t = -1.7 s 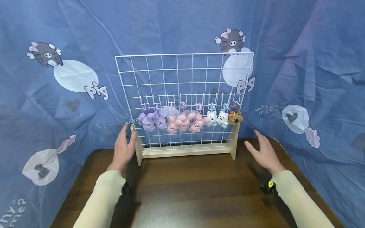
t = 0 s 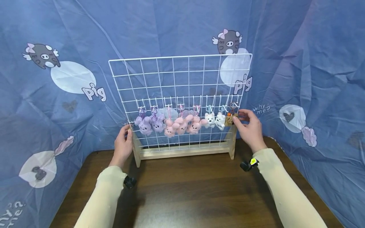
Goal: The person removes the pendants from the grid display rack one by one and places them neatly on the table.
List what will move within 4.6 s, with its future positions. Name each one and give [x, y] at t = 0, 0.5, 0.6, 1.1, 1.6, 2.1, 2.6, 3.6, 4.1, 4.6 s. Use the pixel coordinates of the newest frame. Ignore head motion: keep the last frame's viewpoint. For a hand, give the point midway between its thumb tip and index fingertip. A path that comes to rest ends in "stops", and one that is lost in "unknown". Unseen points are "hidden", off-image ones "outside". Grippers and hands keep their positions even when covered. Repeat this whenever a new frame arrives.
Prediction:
brown plush capybara pendant: [230, 120] [227, 121] [227, 121] [227, 122] [230, 124] [233, 127] [232, 128] [231, 142] [226, 154] [223, 162]
right hand: [232, 113] [229, 114] [228, 114] [227, 117] [229, 116] [230, 117] [228, 119] [227, 132] [222, 145] [218, 153]

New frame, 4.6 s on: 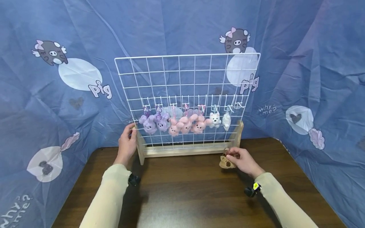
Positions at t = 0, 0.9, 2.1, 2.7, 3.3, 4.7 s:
brown plush capybara pendant: [227, 163] [226, 173] stops
right hand: [222, 153] [221, 163] [223, 161] [224, 158] [226, 143] [223, 117]

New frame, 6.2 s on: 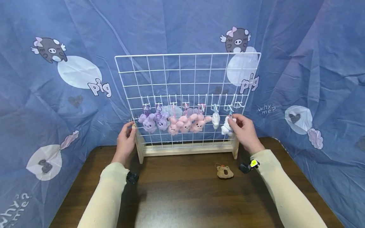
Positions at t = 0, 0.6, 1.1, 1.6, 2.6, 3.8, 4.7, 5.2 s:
white plush bear pendant: [227, 127] [227, 129] [221, 139] [212, 149] [206, 168] [204, 171] stops
right hand: [224, 119] [223, 120] [215, 130] [206, 141] [200, 160] [200, 160] [210, 145] [214, 130]

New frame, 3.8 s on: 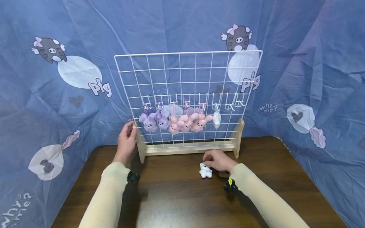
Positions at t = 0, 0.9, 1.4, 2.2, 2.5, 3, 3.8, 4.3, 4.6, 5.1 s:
right hand: [201, 159] [211, 144] [215, 129] [214, 117] stops

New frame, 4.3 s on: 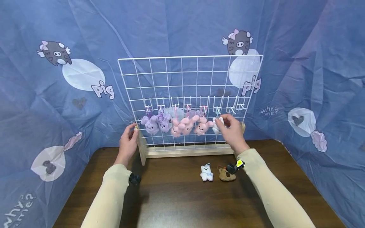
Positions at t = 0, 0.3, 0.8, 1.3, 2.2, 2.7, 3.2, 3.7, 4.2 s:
white plush bear pendant: [217, 125] [216, 127] [215, 128] [216, 129] [208, 137] [200, 143] [196, 154] [193, 166] [189, 171]
right hand: [213, 119] [212, 120] [214, 120] [213, 120] [206, 130] [198, 136] [193, 145] [189, 157] [186, 162]

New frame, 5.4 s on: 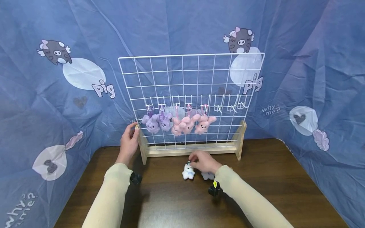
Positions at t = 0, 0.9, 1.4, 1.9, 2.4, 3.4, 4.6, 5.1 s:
pink plush bunny pendant: [203, 125] [203, 125] [203, 125] [203, 125] [200, 125] [198, 127] [203, 137] [201, 139]
right hand: [188, 160] [211, 135] [212, 125] [209, 122] [207, 122] [199, 125] stops

